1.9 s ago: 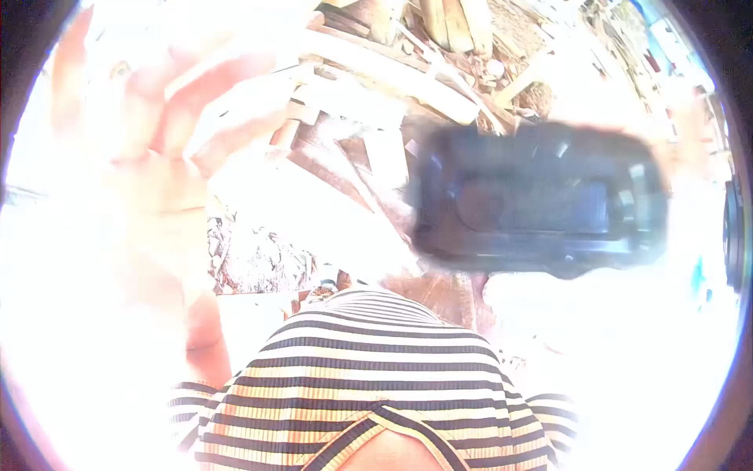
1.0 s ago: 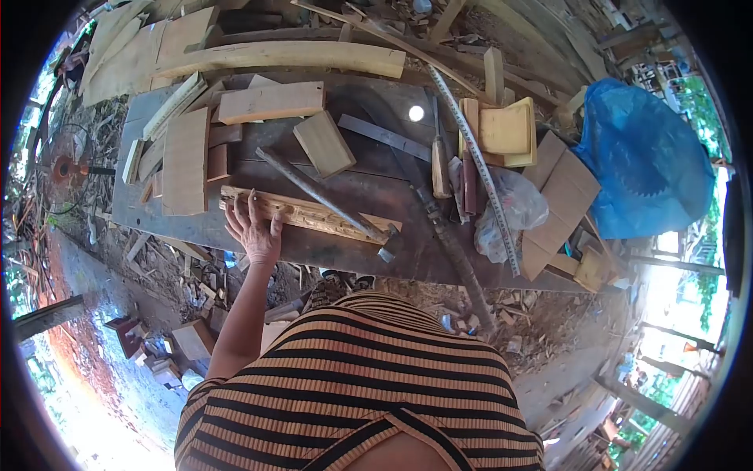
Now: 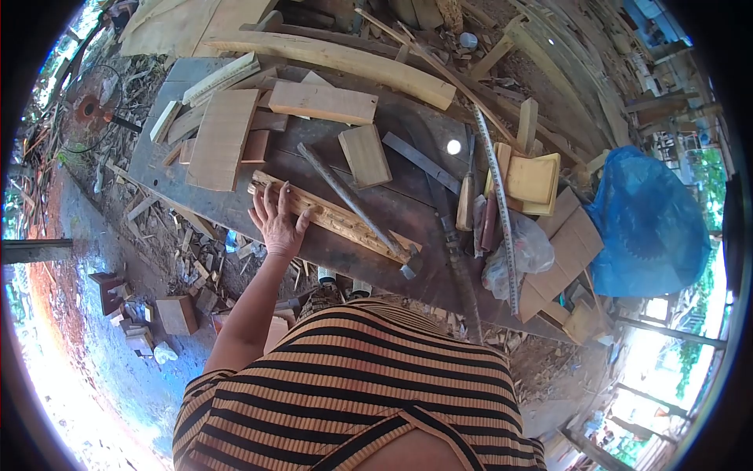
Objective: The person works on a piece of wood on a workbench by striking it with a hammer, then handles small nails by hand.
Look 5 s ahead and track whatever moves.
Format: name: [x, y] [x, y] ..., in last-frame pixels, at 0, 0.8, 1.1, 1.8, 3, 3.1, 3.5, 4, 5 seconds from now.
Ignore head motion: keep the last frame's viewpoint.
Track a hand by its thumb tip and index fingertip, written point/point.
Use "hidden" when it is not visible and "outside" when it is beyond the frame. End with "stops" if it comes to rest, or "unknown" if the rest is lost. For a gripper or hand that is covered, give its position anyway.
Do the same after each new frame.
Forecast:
claw hammer with wooden handle: [355, 207] [355, 207] [355, 207] [346, 201] [367, 206] [395, 212] [472, 249] [489, 281] [457, 173]
right hand: [454, 336]/[450, 317] [453, 337]/[446, 321] [454, 344]/[446, 330] [369, 283]/[362, 240] [325, 252]/[338, 248] [348, 263]/[360, 259] [427, 262]/[431, 262] [512, 290]/[500, 285] [411, 170]/[420, 187]

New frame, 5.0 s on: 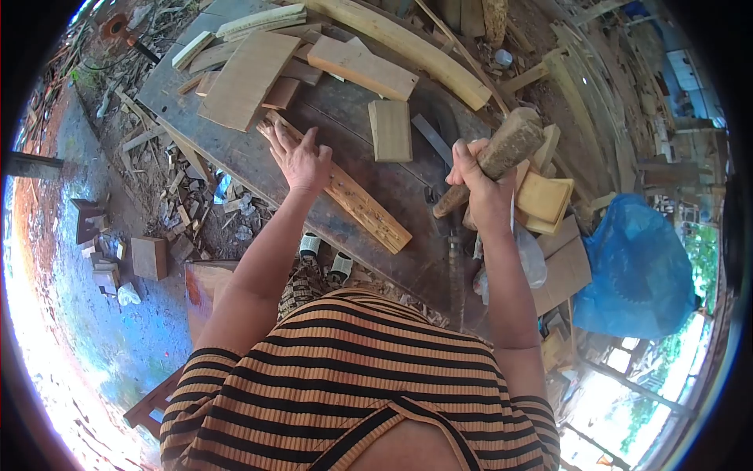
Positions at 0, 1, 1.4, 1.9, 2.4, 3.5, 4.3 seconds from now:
claw hammer with wooden handle: [482, 168] [466, 177] [415, 178] [394, 173] [510, 278] [469, 158] [460, 117]
right hand: [456, 144]/[458, 165] [414, 161]/[426, 185] [352, 178]/[371, 200] [335, 179]/[354, 195] [539, 267]/[524, 268] [432, 139]/[443, 157] [421, 88]/[431, 109]

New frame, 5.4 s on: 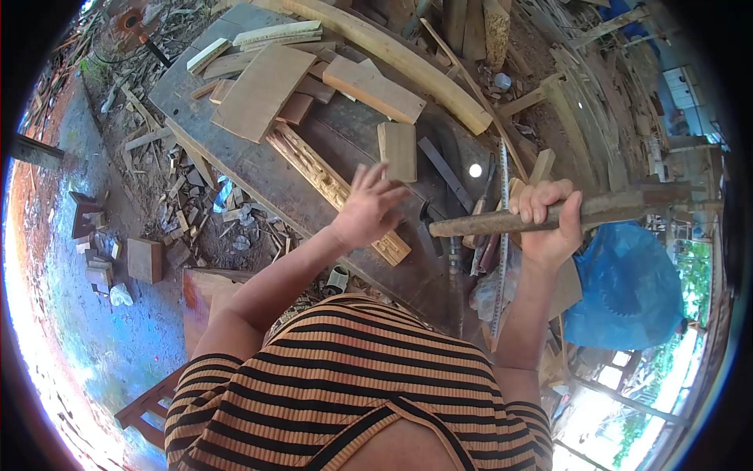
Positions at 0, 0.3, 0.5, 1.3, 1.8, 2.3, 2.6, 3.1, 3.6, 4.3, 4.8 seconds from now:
claw hammer with wooden handle: [524, 219] [537, 235] [536, 235] [468, 212] [410, 181] [403, 174] [385, 168] [436, 205] [501, 247] [459, 192] [458, 181]
left hand: [394, 210]/[403, 186] [406, 231]/[411, 225] [416, 227]/[419, 222] [330, 163]/[302, 129] [338, 165]/[312, 129] [333, 163]/[325, 151] [332, 164]/[325, 155] unknown
right hand: [583, 197]/[552, 203] [593, 216]/[559, 221] [563, 220]/[540, 228] [442, 195]/[446, 208] [375, 172]/[385, 188] [369, 166]/[380, 182] [346, 158]/[362, 176] [403, 206]/[407, 208] [529, 233]/[516, 238] [429, 181]/[439, 194] [431, 164]/[437, 177]

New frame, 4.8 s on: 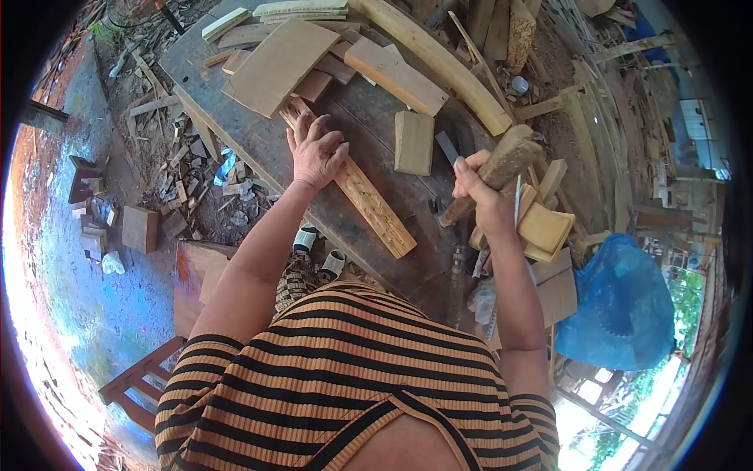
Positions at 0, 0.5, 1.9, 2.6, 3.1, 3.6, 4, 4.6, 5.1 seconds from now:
claw hammer with wooden handle: [482, 184] [483, 191] [487, 194] [369, 157] [446, 249] [434, 264] [395, 182] [504, 267] [481, 167]
left hand: [346, 148]/[341, 140] [346, 148]/[340, 139] [345, 148]/[340, 139] [345, 147]/[340, 139] [352, 152]/[349, 146] [352, 160]/[349, 152] [355, 157]/[351, 149] [361, 156]/[358, 148] [361, 155]/[358, 147]
right hand: [457, 163]/[461, 176] [460, 170]/[466, 184] [455, 174]/[459, 193] [329, 155]/[343, 174] [419, 275]/[424, 251] [447, 287]/[437, 263] [365, 192]/[375, 195] [552, 261]/[525, 260] [464, 143]/[466, 158]

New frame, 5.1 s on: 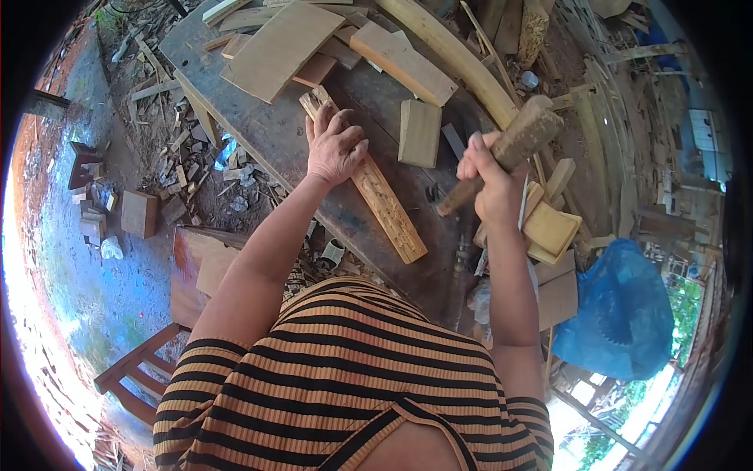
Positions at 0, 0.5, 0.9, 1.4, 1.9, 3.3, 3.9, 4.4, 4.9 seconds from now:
claw hammer with wooden handle: [492, 165] [487, 170] [515, 186] [544, 230] [556, 257] [404, 149] [446, 179] [480, 261] [502, 319]
long rough wooden strip: [367, 174] [367, 173] [368, 174] [362, 167] [362, 167] [362, 174] [374, 180] [380, 186] [377, 178]
left hand: [364, 144]/[360, 136] [365, 143]/[361, 135] [364, 146]/[359, 136] [404, 194]/[415, 169] [422, 195]/[419, 190] [367, 145]/[361, 117] [377, 152]/[368, 140] [384, 160]/[377, 149] [375, 151]/[370, 137]
right hand: [475, 138]/[476, 154] [468, 149]/[470, 160] [499, 158]/[499, 171] [585, 223]/[554, 217] [578, 252]/[554, 251] [360, 134]/[369, 166] [403, 173]/[409, 180] [454, 269]/[448, 255] [545, 331]/[523, 322]

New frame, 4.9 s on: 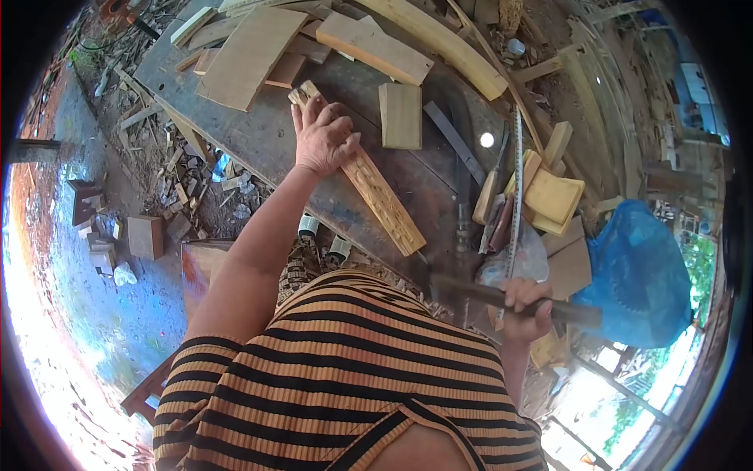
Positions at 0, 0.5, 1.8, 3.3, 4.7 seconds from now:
claw hammer with wooden handle: [506, 299] [530, 268] [510, 221] [535, 283] hidden
long rough wooden strip: [361, 168] [365, 172] [361, 168] [313, 138] [313, 138]
left hand: [357, 141]/[350, 127] [356, 135]/[348, 122] [358, 140]/[349, 118] [492, 439]/[504, 419] [400, 357]/[393, 328]
right hand: [553, 309]/[529, 301] [555, 273]/[531, 264] [497, 200]/[496, 209] [441, 206]/[445, 204] [414, 221]/[415, 213]

